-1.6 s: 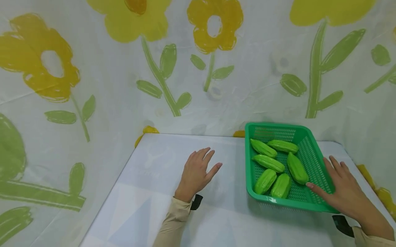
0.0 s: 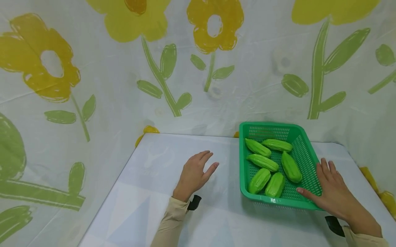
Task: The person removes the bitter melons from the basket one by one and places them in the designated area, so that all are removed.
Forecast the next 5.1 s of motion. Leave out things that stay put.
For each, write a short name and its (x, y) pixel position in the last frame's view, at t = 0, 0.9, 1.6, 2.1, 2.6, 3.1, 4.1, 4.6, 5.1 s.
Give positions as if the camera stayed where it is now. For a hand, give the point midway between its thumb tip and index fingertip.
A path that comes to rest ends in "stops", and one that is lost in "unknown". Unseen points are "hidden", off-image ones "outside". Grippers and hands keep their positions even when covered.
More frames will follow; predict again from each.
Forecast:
left hand: (214, 160) (235, 146) (272, 134) (285, 145) (290, 150) (289, 160) unknown

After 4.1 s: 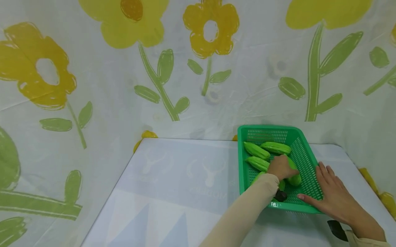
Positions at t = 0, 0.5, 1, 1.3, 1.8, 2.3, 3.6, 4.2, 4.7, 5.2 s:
green bitter melon: hidden hidden (295, 170) (296, 167) (289, 161) (286, 158) (272, 149) (261, 144) (244, 140) (227, 139)

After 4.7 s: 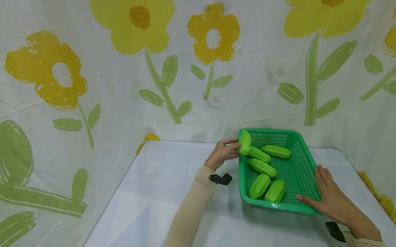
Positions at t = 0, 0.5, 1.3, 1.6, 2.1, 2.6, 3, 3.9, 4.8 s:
green bitter melon: (244, 142) (228, 141) (212, 146) (209, 147) (203, 149) (198, 150) (198, 154) (198, 158) (199, 160)
left hand: (240, 142) (223, 142) (207, 147) (204, 148) (198, 150) (193, 152) (193, 155) (193, 159) (190, 158)

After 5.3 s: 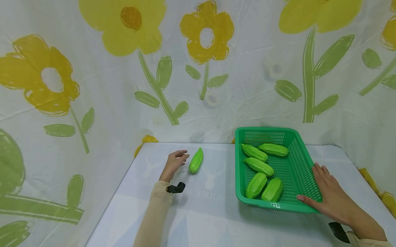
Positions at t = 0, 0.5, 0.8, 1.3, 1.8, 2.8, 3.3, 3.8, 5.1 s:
left hand: (186, 154) (194, 144) (204, 136) (228, 128) (252, 130) (256, 144) (257, 147) unknown

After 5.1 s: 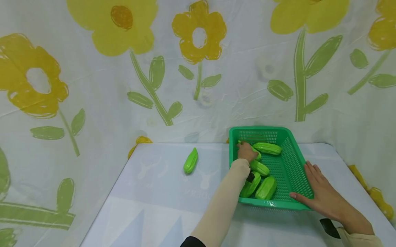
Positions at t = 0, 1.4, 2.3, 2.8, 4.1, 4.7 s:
green bitter melon: (252, 152) (258, 153) (257, 150) (258, 147) (249, 140) (238, 137)
left hand: (249, 147) (253, 146) (252, 143) (253, 141) (246, 135) (235, 132)

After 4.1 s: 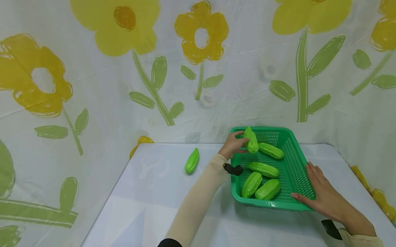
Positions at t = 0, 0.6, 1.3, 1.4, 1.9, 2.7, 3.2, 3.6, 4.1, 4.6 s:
green bitter melon: (251, 140) (240, 137) (225, 137) (222, 137) (210, 136) (193, 138) (185, 142) (182, 147) (181, 151) (180, 154)
left hand: (247, 135) (236, 133) (221, 133) (218, 133) (206, 133) (187, 135) (179, 140) (176, 144) (175, 149) (175, 152)

